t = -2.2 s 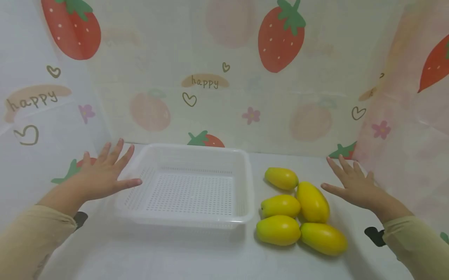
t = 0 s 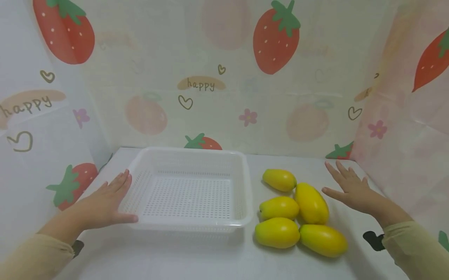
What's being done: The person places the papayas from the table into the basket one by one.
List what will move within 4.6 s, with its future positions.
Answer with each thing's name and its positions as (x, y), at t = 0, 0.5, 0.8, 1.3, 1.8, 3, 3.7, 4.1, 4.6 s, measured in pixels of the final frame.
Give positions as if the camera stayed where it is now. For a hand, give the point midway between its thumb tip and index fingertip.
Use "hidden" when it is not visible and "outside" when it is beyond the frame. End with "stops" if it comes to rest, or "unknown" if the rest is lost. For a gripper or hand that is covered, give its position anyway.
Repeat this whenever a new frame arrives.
yellow papaya with green tip: (323, 240) (323, 240) (323, 240) (323, 240) (323, 240) (324, 241) (324, 242) (326, 242) (330, 229)
right hand: (315, 173) (323, 174) (328, 177) (335, 186) (330, 208) (320, 229) (319, 230) (322, 230) (327, 219)

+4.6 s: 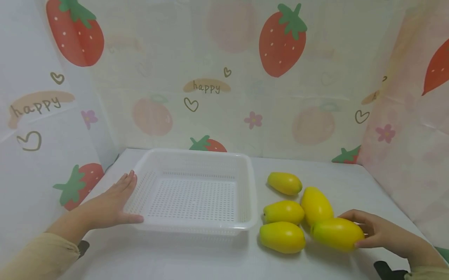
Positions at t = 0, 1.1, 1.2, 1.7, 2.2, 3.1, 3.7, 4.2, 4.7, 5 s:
yellow papaya with green tip: (337, 234) (324, 194) (321, 189) (304, 176) (282, 168) (236, 168) (213, 175) (204, 176) (205, 178) (225, 201)
right hand: (334, 224) (321, 189) (319, 185) (303, 173) (282, 166) (238, 166) (216, 171) (208, 172) (209, 169) (210, 167)

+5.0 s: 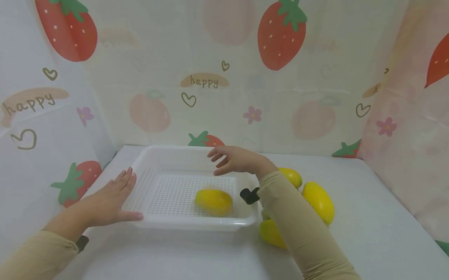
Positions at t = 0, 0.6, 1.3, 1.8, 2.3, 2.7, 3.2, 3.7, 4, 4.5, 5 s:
right hand: (209, 164) (213, 158) (241, 151) (267, 152) (286, 158) (301, 167) (311, 179) (311, 187) (311, 189) (311, 191) (316, 189)

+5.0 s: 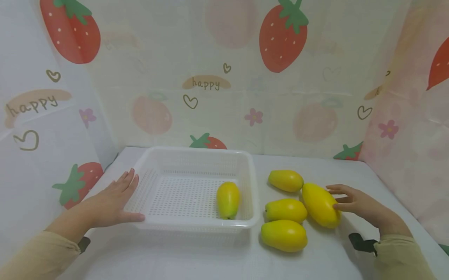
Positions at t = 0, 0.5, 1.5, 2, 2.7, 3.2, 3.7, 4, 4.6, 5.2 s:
large yellow papaya: (321, 205) (321, 205) (324, 203) (323, 202) (323, 202) (326, 201) (328, 185) (321, 176) (290, 160) (256, 154)
right hand: (318, 191) (317, 195) (320, 198) (321, 195) (319, 194) (323, 193) (325, 181) (319, 171) (292, 157) (261, 151)

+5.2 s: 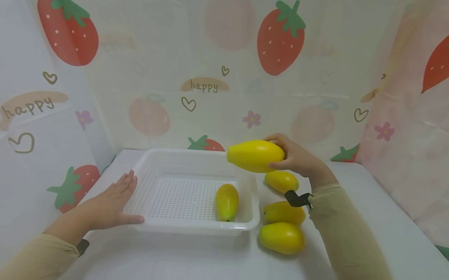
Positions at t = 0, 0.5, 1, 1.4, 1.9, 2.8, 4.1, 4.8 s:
large yellow papaya: (256, 156) (227, 161) (207, 165) (186, 207) stops
right hand: (259, 153) (232, 156) (215, 158) (214, 159) (220, 158) (252, 152) (285, 172) (284, 175)

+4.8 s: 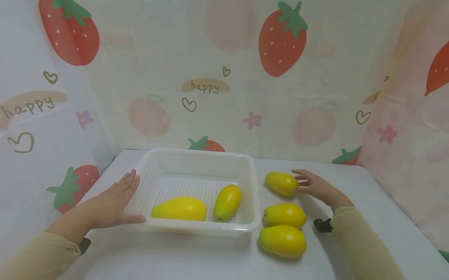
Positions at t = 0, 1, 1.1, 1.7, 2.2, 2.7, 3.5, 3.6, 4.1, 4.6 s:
small yellow papaya: (282, 184) (281, 184) (281, 184) (283, 183) (286, 183) (288, 174) (283, 158) (281, 156) (261, 150) (235, 154)
right hand: (285, 177) (279, 179) (279, 179) (282, 181) (284, 181) (285, 173) (281, 157) (279, 156) (263, 149) (239, 151)

